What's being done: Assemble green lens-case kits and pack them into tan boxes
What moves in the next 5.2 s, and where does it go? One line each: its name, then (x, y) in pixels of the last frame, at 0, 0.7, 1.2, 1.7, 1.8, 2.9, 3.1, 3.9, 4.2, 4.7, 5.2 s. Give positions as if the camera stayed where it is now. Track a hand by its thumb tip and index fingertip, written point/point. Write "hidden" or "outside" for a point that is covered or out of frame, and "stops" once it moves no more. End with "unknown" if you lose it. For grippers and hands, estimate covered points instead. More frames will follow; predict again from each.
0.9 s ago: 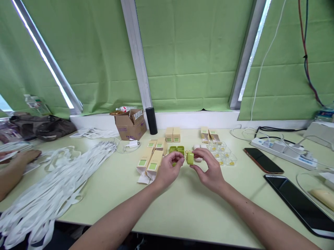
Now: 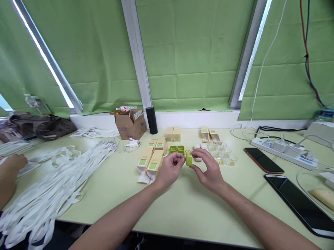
green lens-case lid: (189, 160) (190, 160) (191, 158) (193, 154) (193, 154) (190, 159) stops
left hand: (188, 158)/(185, 161) (187, 157)/(184, 160) (185, 156)/(182, 159) (180, 155)/(179, 150) (183, 160)/(183, 150) (188, 165)/(190, 153) (187, 165)/(190, 153) (187, 165)/(190, 153) (187, 165)/(189, 153) (187, 165)/(190, 153) (187, 163)/(186, 153)
right hand: (193, 164)/(191, 155) (193, 163)/(192, 154) (193, 162)/(193, 153) (195, 160)/(195, 150) (196, 160)/(194, 149) (193, 166)/(188, 159) (193, 166)/(188, 159) (194, 166)/(188, 162) (194, 166)/(188, 161) (194, 166)/(188, 160) (193, 165)/(192, 152)

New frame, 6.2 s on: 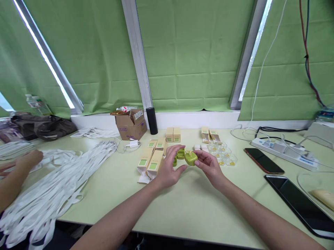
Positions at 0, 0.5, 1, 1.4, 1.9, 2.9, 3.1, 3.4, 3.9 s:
green lens-case lid: (191, 158) (187, 158) (179, 151) (179, 151) (179, 152) (181, 152) (183, 154) stops
pale pink lens-case insert: hidden hidden (199, 158) (199, 158) (199, 153) (199, 151) (197, 155) (196, 156) (194, 155)
left hand: (187, 165)/(186, 149) (190, 166)/(186, 151) (182, 157)/(175, 145) (182, 157)/(174, 145) (183, 158)/(175, 146) (185, 160)/(177, 148) (186, 161)/(178, 149) (187, 162)/(179, 148) (184, 155)/(185, 147)
right hand: (194, 162)/(191, 154) (198, 154)/(192, 156) (210, 156)/(204, 150) (206, 160)/(201, 154) (200, 154)/(198, 152) (200, 156)/(199, 148) (198, 158)/(196, 150) (195, 160)/(194, 148) (192, 157)/(192, 149)

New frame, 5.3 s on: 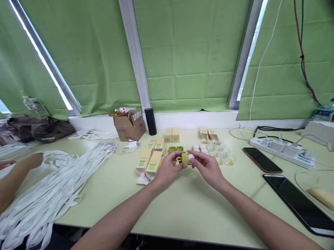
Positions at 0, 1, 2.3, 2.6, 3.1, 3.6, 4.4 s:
pale pink lens-case insert: (190, 159) (190, 160) (186, 162) (186, 162) (186, 162) stops
left hand: (190, 163)/(185, 154) (189, 165)/(187, 152) (190, 161)/(192, 158) (190, 160)/(192, 157) (189, 160)/(189, 153) stops
right hand: (189, 158)/(186, 152) (189, 158)/(187, 155) (190, 165)/(182, 156) stops

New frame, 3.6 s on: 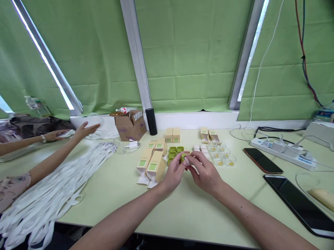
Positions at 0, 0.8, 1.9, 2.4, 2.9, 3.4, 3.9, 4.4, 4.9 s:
green lens-case lid: (184, 158) (184, 159) (186, 158) (188, 158) (187, 156) (187, 158) (189, 160) (179, 153) (178, 153)
pale pink lens-case insert: (186, 161) (185, 160) (188, 158) (189, 154) (186, 151) (185, 151) (183, 151) (181, 151) (178, 149)
left hand: (190, 160)/(191, 153) (190, 159)/(189, 154) (190, 163)/(191, 153) (187, 161)/(185, 151) (186, 158)/(183, 153) (182, 154)/(183, 165) (193, 168)/(188, 151) (179, 153)/(180, 146) (176, 150)/(178, 148)
right hand: (192, 163)/(184, 156) (190, 164)/(184, 153) (190, 162)/(187, 153) (190, 161)/(191, 149) (191, 162)/(191, 150) (190, 163)/(189, 153) (192, 158)/(188, 158) (205, 150)/(202, 151) (228, 161)/(223, 163)

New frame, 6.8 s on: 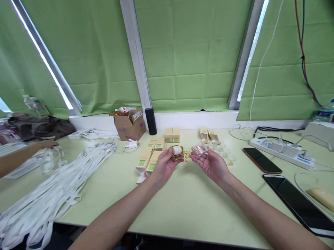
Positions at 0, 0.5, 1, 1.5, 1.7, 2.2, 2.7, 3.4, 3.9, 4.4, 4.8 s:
green lens-case lid: (177, 153) (177, 153) (177, 150) (180, 151) (181, 153) (182, 154) (184, 155) stops
small yellow loop handle: hidden hidden hidden (175, 150) (175, 150) (177, 151) (179, 152) hidden hidden hidden (186, 150)
pale pink lens-case insert: (177, 150) (177, 149) (180, 151) (184, 153) (185, 155) (187, 157) stops
clear case with yellow print: (199, 150) (200, 149) (191, 155) (191, 157) (190, 157) stops
left hand: (173, 149)/(177, 150) (174, 149)/(176, 150) (178, 152)/(175, 144) (183, 159)/(178, 146) (184, 160)/(179, 146) (185, 162)/(179, 147) (185, 162)/(180, 147) (189, 160)/(182, 152) (185, 157)/(182, 152) (185, 156)/(183, 152) (189, 159)/(181, 155)
right hand: (205, 147)/(200, 150) (206, 146)/(204, 146) (192, 160)/(195, 150) (189, 163)/(190, 154) (189, 163)/(191, 154) (189, 164)/(190, 154) (189, 165)/(192, 155) (187, 164)/(195, 156) (190, 162)/(189, 150) (189, 163)/(189, 150) (185, 165)/(188, 151)

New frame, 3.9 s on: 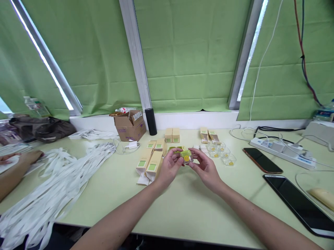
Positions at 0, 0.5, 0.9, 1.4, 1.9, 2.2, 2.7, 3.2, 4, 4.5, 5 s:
green lens-case lid: (186, 153) (186, 153) (187, 155) (193, 149) (197, 148) (196, 148) (186, 155) (187, 161) (191, 169) stops
small yellow loop handle: hidden hidden (186, 150) (189, 145) (193, 144) (193, 144) hidden hidden (191, 167) (191, 167) hidden
pale pink lens-case insert: (187, 158) (187, 158) (189, 159) (194, 154) (200, 152) (199, 153) (188, 159) hidden hidden hidden hidden
clear case with yellow print: (187, 159) (187, 158) (189, 160) (194, 154) (201, 153) (200, 153) (189, 160) (188, 167) (191, 176) stops
open tan box: (204, 135) (204, 135) (204, 135) (204, 135) (204, 135) (204, 135) (204, 135) (204, 135) (204, 133) (200, 131) (176, 136)
left hand: (185, 158)/(183, 152) (185, 157)/(183, 153) (189, 160)/(182, 155) (184, 161)/(186, 150) (182, 159)/(185, 158) (184, 159)/(185, 158) (190, 161)/(186, 154) (188, 169)/(188, 157) (192, 178)/(193, 166) (178, 157)/(180, 161) (175, 132)/(177, 137)
right hand: (190, 162)/(189, 150) (189, 163)/(189, 150) (185, 165)/(188, 151) (200, 152)/(197, 146) (202, 151)/(199, 151) (202, 150)/(199, 150) (189, 164)/(194, 149) (199, 157)/(195, 153) (202, 143)/(204, 145) (203, 137)/(198, 136) (191, 161)/(185, 162)

